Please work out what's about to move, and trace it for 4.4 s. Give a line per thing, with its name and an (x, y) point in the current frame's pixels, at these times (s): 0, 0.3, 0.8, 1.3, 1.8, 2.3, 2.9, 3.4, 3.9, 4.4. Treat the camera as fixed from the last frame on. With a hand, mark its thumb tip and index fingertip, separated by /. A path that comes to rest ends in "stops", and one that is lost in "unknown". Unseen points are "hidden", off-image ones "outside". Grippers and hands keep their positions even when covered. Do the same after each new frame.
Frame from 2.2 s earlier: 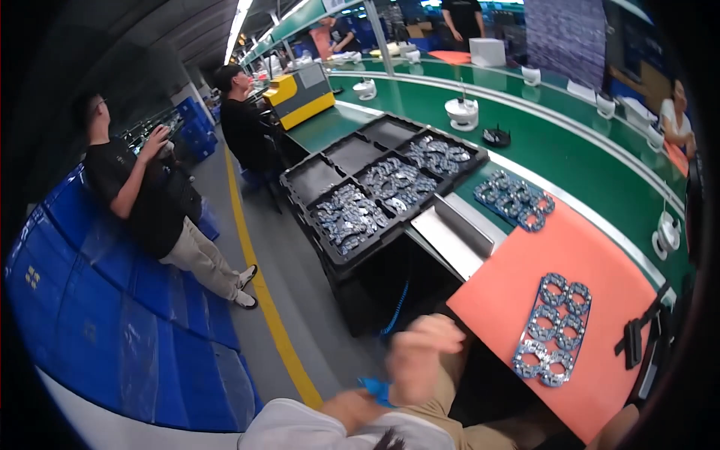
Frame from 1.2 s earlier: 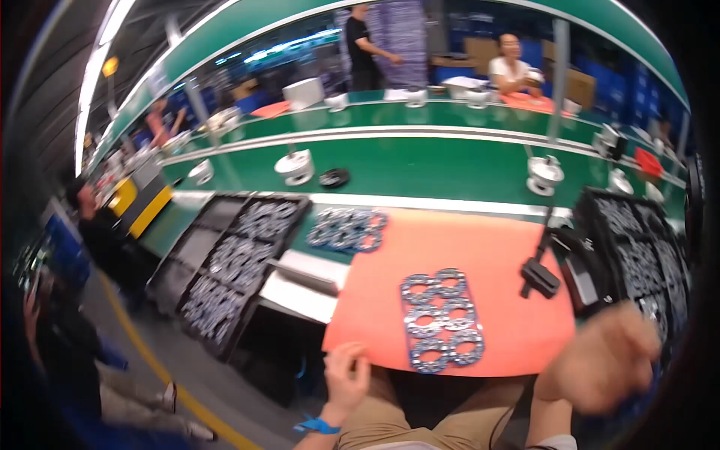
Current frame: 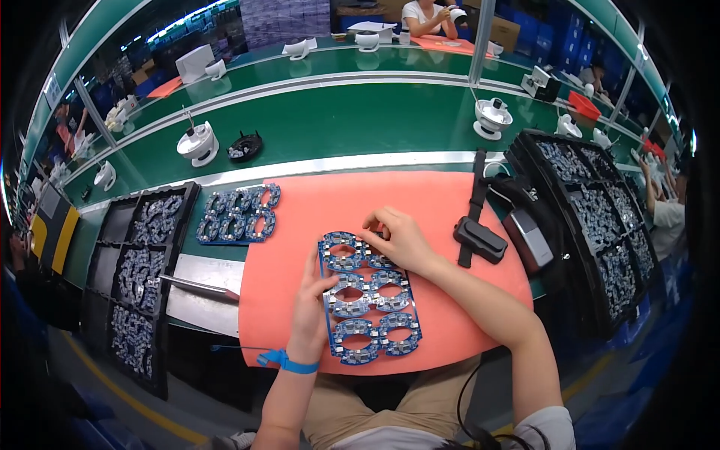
left hand: (334, 278)/(323, 239) (322, 274)/(329, 246) (320, 265)/(335, 243) (315, 262)/(337, 246) (331, 276)/(334, 246) (335, 280)/(334, 249) stops
right hand: (362, 236)/(370, 225) (369, 238)/(366, 227) (368, 252)/(367, 245) (343, 250)/(343, 238) (341, 243)/(340, 237) (341, 250)/(340, 241) (335, 255)/(333, 246) (337, 251)/(334, 239) (361, 244)/(356, 236) (359, 245)/(357, 234)

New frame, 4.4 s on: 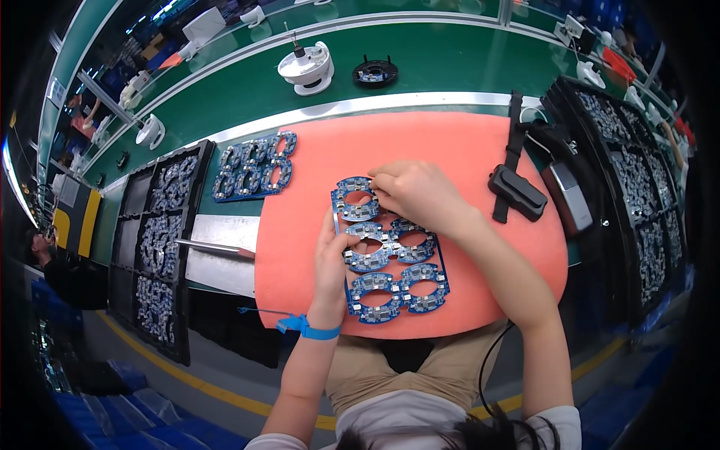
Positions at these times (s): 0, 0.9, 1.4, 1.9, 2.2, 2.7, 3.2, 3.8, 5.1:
blue circuit board panel: (389, 243) (389, 243) (387, 242) (388, 242) (381, 238) (377, 234) (376, 229) (373, 226) (367, 202)
left hand: (354, 237)/(350, 197) (354, 235)/(351, 198) (351, 236)/(345, 197) (351, 235)/(345, 196) (342, 235)/(334, 195) (339, 238)/(343, 200) (344, 233)/(342, 199) (340, 229)/(340, 196) (351, 241)/(338, 197)
right hand: (381, 193)/(379, 181) (378, 192)/(379, 183) (375, 187)/(375, 180) (386, 188)/(386, 180) (397, 179)/(395, 170) (391, 191)/(389, 186) (406, 177)/(406, 171) (407, 178)/(403, 168) (394, 192)/(390, 182)

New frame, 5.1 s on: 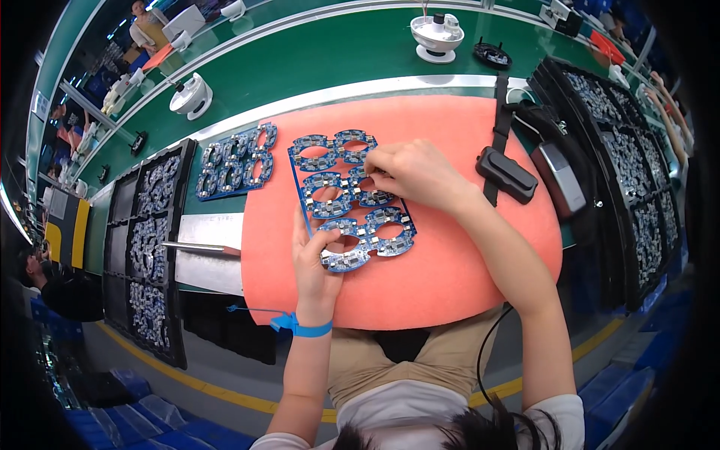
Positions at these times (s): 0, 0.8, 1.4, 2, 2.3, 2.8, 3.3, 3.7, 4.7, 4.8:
left hand: (337, 232)/(322, 187) (340, 232)/(327, 188) (341, 230)/(329, 191) (346, 229)/(329, 190) (350, 238)/(337, 193) (353, 245)/(340, 190) (356, 238)/(340, 189) (362, 245)/(338, 190) (353, 248)/(326, 191) (352, 245)/(322, 190)
right hand: (379, 180)/(375, 170) (354, 184)/(353, 174) (336, 187)/(337, 178) (330, 185)/(326, 176) (334, 189)/(328, 180) (331, 195)/(330, 190) (350, 200)/(345, 192) (351, 195)/(351, 185) (361, 182)/(361, 172) (364, 177)/(364, 168)

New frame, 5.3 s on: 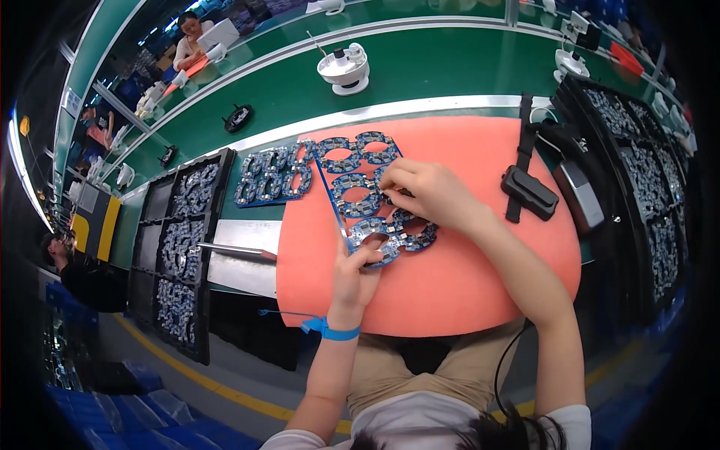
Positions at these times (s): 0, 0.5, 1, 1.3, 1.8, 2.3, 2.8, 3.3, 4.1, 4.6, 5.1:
blue circuit board panel: (375, 191) (373, 191) (372, 192) (373, 193) (368, 193) (373, 193) (367, 183) (348, 184) (348, 180) stops
left hand: (375, 256)/(352, 205) (374, 257)/(348, 201) (372, 259)/(348, 201) (372, 258)/(348, 201) (369, 256)/(348, 203) (381, 252)/(361, 201) (377, 245)/(339, 201) (370, 241)/(329, 201) (378, 244)/(330, 204) (380, 238)/(334, 202) (381, 236)/(334, 201)
right hand: (392, 194)/(392, 186) (410, 173)/(405, 164) (412, 178)/(410, 169) (414, 188)/(414, 177) (411, 187)/(411, 177) (399, 194)/(396, 188) (404, 184)/(401, 176) (390, 206)/(392, 199) (380, 218)/(373, 209) (364, 217)/(362, 210) (361, 219)/(358, 211)

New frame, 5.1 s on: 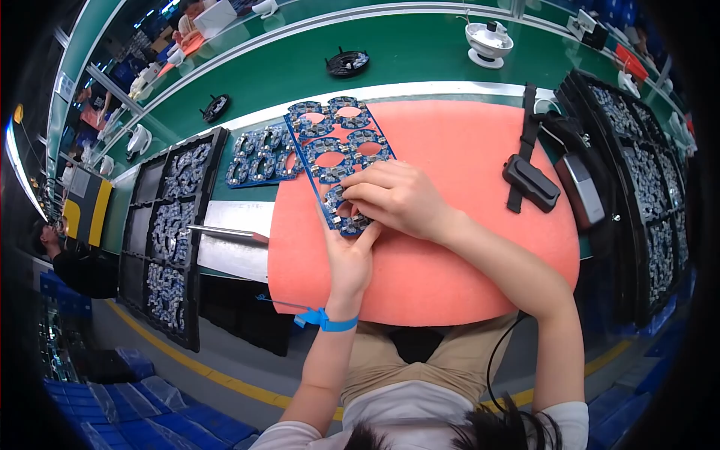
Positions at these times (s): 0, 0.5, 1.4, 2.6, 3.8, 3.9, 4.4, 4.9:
right hand: (358, 201)/(355, 193) (356, 216)/(348, 206) (366, 206)/(365, 195) (382, 205)/(380, 197) (411, 183)/(402, 171) (412, 184)/(400, 171) (411, 193)/(408, 180) (393, 177)/(386, 158)

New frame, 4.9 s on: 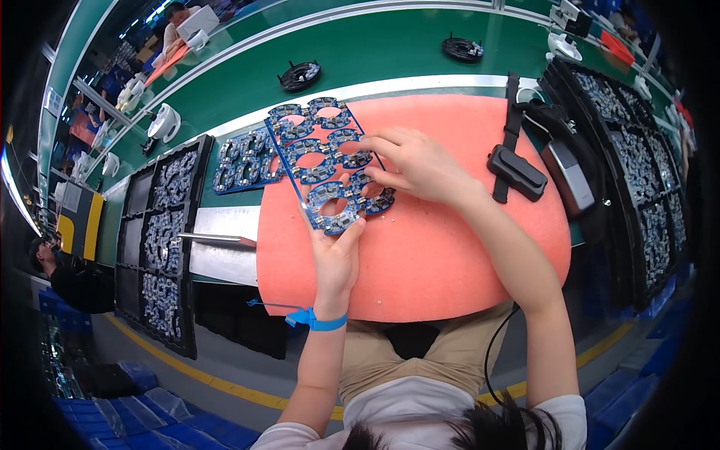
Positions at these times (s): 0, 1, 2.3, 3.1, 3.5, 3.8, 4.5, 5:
blue circuit board panel: (331, 157) (333, 155) (328, 157) (331, 155) (324, 154) (330, 154) (341, 155) (349, 147)
left hand: (362, 220)/(309, 181) (363, 221)/(312, 183) (360, 219)/(308, 182) (355, 224)/(310, 180) (352, 223)/(306, 180) (358, 223)/(314, 179) (355, 231)/(325, 187) (361, 221)/(335, 189)
right hand: (376, 174)/(368, 156) (349, 168)/(335, 139) (356, 171)/(339, 150) (399, 300)/(389, 293) (404, 218)/(403, 211) (387, 201)/(382, 194) (404, 165)/(398, 169) (407, 157)/(404, 131)

